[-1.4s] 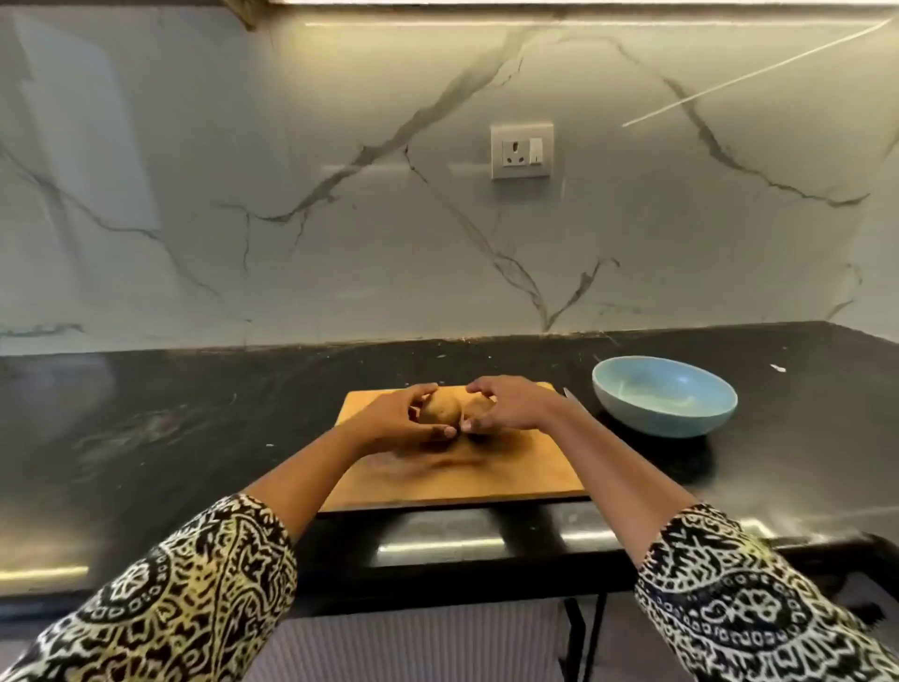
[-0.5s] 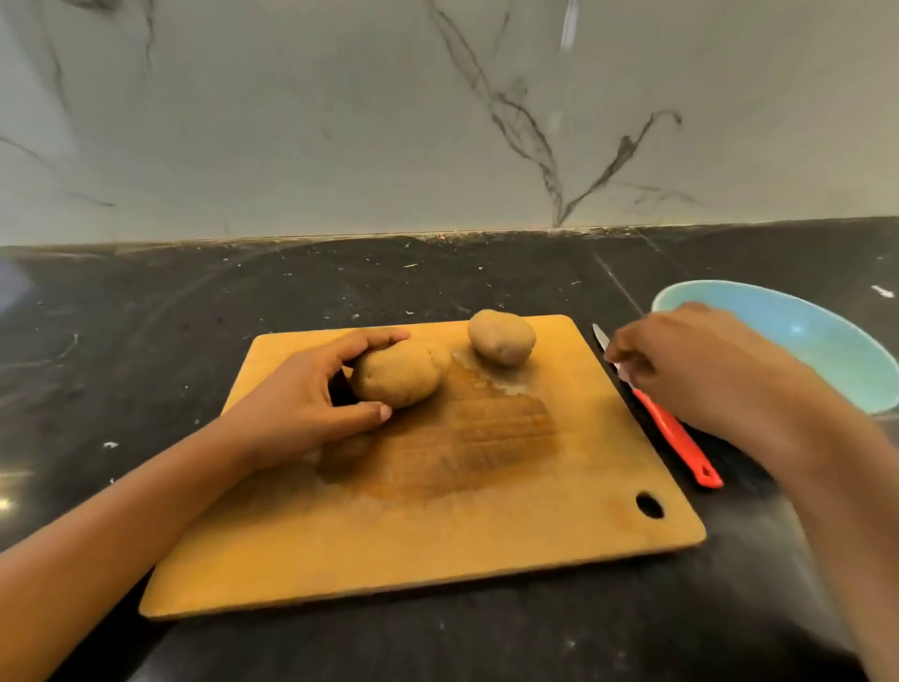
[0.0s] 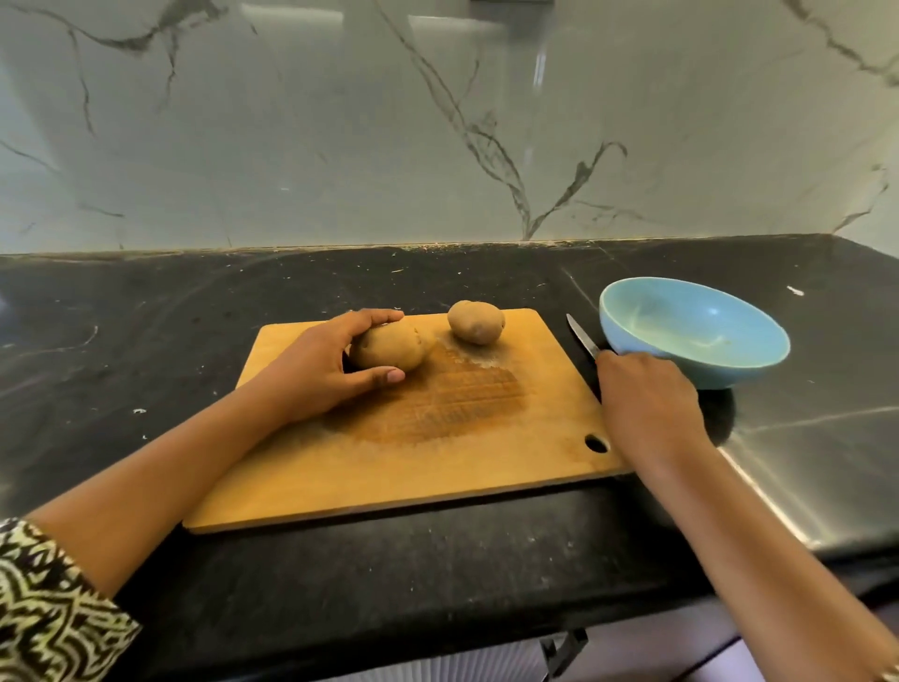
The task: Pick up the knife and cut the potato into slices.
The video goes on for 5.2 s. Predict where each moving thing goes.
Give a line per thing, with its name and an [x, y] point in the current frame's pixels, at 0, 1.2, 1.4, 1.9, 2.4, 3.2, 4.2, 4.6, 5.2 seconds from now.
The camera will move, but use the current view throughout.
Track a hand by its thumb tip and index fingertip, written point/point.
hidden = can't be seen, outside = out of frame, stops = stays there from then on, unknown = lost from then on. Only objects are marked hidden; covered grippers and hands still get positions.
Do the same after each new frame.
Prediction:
red-handled knife: [596, 352] [576, 309] [518, 291] [469, 345] [459, 349] [444, 352] [439, 345] [427, 346] [449, 395]
left hand: [406, 373]/[409, 309] [387, 379]/[396, 317] [402, 381]/[397, 315] [390, 373]/[386, 314] [394, 375]/[389, 317] [379, 371]/[377, 317] stops
right hand: [617, 375]/[606, 362] [578, 323]/[569, 318] [509, 310]/[506, 326] [464, 347]/[456, 349] [456, 345]/[450, 327] [447, 352]/[433, 314] [452, 339]/[436, 345] [437, 342]/[425, 349] [454, 396]/[440, 386]

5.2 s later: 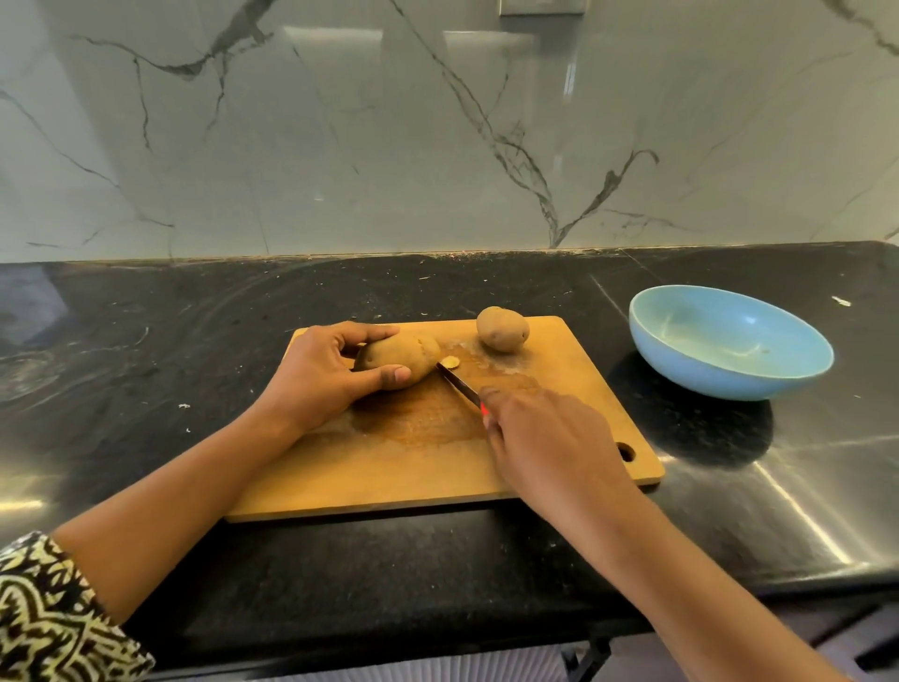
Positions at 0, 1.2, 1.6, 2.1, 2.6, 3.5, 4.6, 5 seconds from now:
red-handled knife: [472, 397] [453, 347] [446, 354] [465, 399] [465, 356] [454, 353] [487, 374] [455, 360]
right hand: [478, 400]/[464, 390] [461, 345]/[446, 337] [459, 357]/[449, 363] [470, 401]/[463, 401] [473, 353]/[465, 339] [458, 349]/[448, 339] [492, 378]/[488, 377] [459, 354]/[450, 336]

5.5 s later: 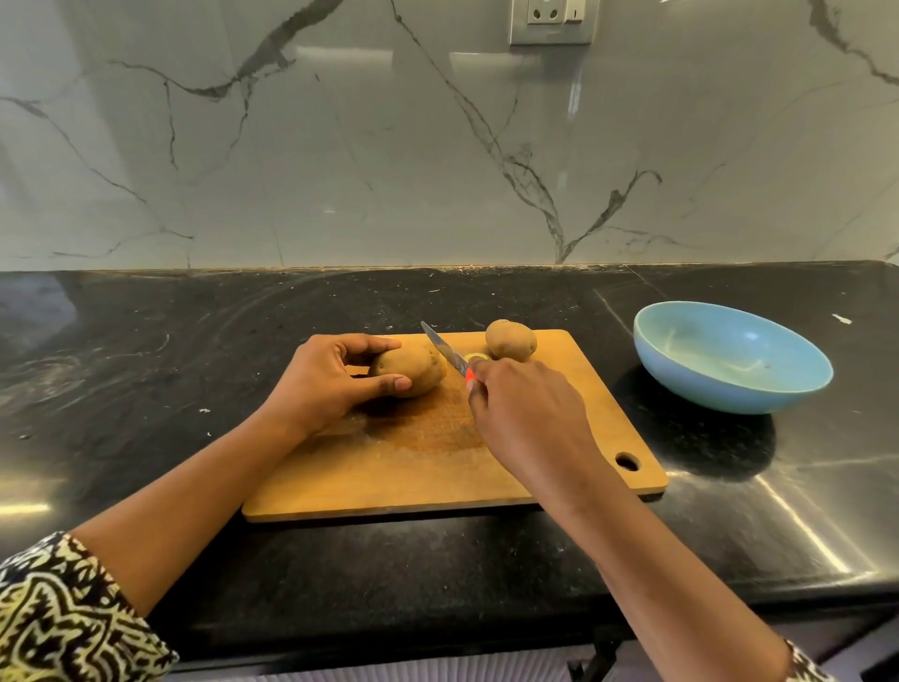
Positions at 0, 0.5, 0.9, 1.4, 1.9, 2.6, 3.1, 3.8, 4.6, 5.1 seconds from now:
red-handled knife: [462, 367] [451, 386] [489, 391] [508, 356] [511, 369] [464, 368] [463, 365] [443, 359] [472, 380] [454, 367]
right hand: [469, 362]/[459, 346] [451, 385]/[453, 384] [490, 387]/[487, 393] [515, 355]/[479, 375] [513, 366]/[507, 393] [467, 365]/[460, 356] [466, 362]/[461, 359] [457, 363]/[453, 371] [471, 388]/[473, 381] [454, 367]/[454, 367]

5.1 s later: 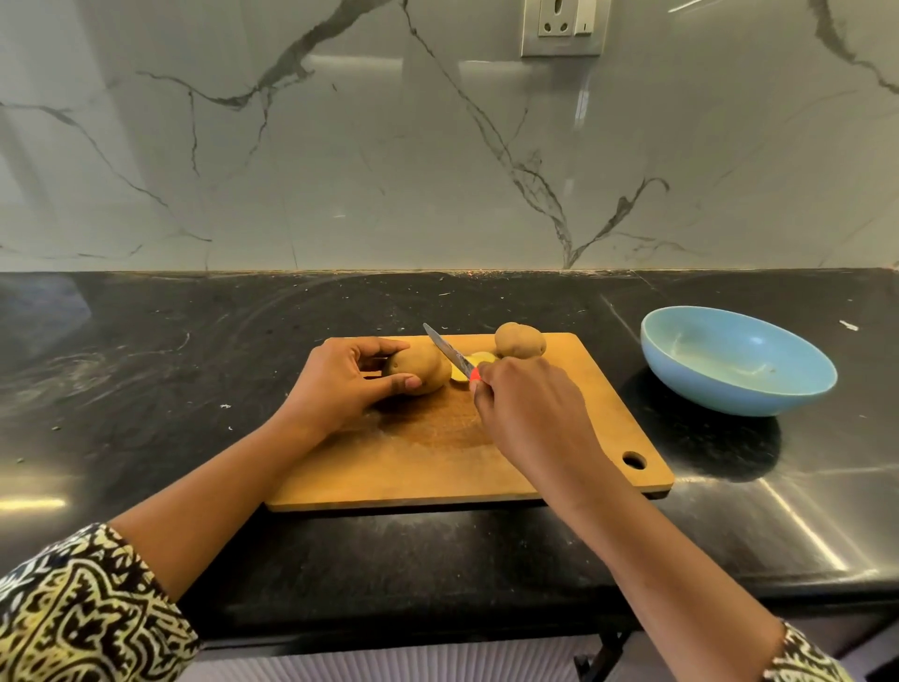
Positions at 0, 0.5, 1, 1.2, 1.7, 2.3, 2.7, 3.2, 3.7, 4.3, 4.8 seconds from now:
red-handled knife: [466, 367] [455, 391] [480, 395] [508, 374] [471, 369] [452, 361] [458, 399] [515, 351] [463, 369] [437, 362] [451, 398]
right hand: [467, 366]/[466, 367] [453, 400]/[454, 401] [480, 395]/[489, 417] [509, 367]/[511, 402] [473, 371]/[471, 343] [460, 361]/[462, 362] [459, 406]/[465, 405] [518, 348]/[507, 362] [465, 366]/[461, 346] [440, 371]/[445, 366] [449, 409]/[454, 412]

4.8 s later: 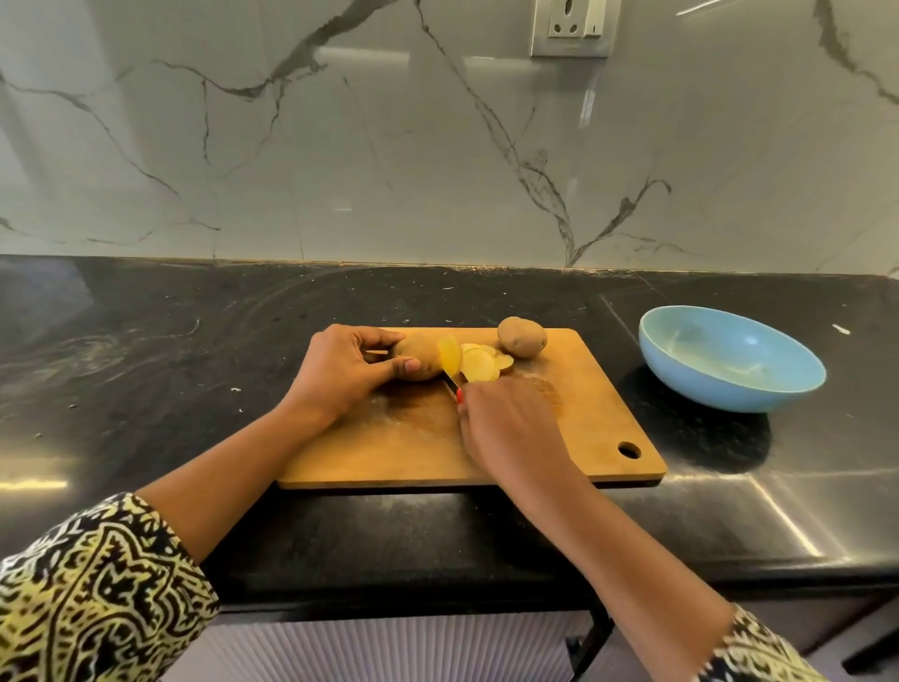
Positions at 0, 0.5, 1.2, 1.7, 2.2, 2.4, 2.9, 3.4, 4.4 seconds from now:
red-handled knife: [455, 387] [486, 354] [451, 352] [438, 342] [444, 362] [440, 360] [458, 399] [494, 361] [445, 351]
right hand: [453, 397]/[457, 401] [488, 359]/[486, 353] [450, 352]/[450, 335] [449, 342]/[446, 344] [446, 374]/[448, 372] [446, 370]/[447, 371] [462, 403]/[464, 409] [497, 364]/[499, 371] [449, 350]/[446, 338]

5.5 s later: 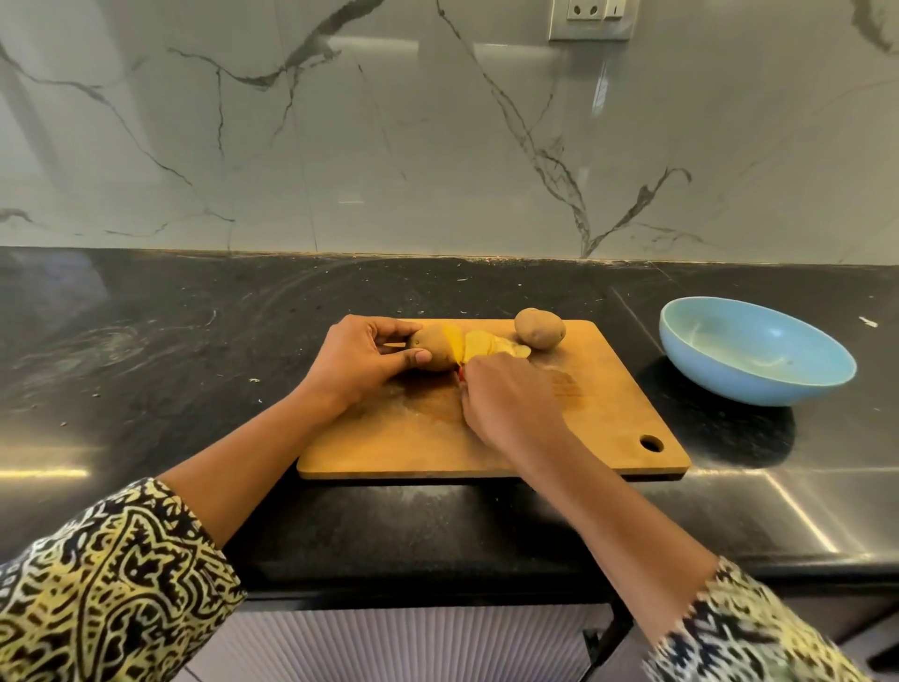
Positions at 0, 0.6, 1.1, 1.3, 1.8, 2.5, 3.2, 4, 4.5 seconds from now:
red-handled knife: [459, 375] [489, 366] [463, 348] [459, 344] [449, 349] [460, 383] [458, 349] [441, 346] [458, 388]
right hand: [456, 378]/[461, 379] [491, 371]/[499, 382] [464, 346]/[463, 330] [461, 342]/[462, 340] [450, 360]/[452, 355] [463, 396]/[469, 401] [460, 349]/[458, 339] [444, 357]/[446, 354] [457, 396]/[463, 401]

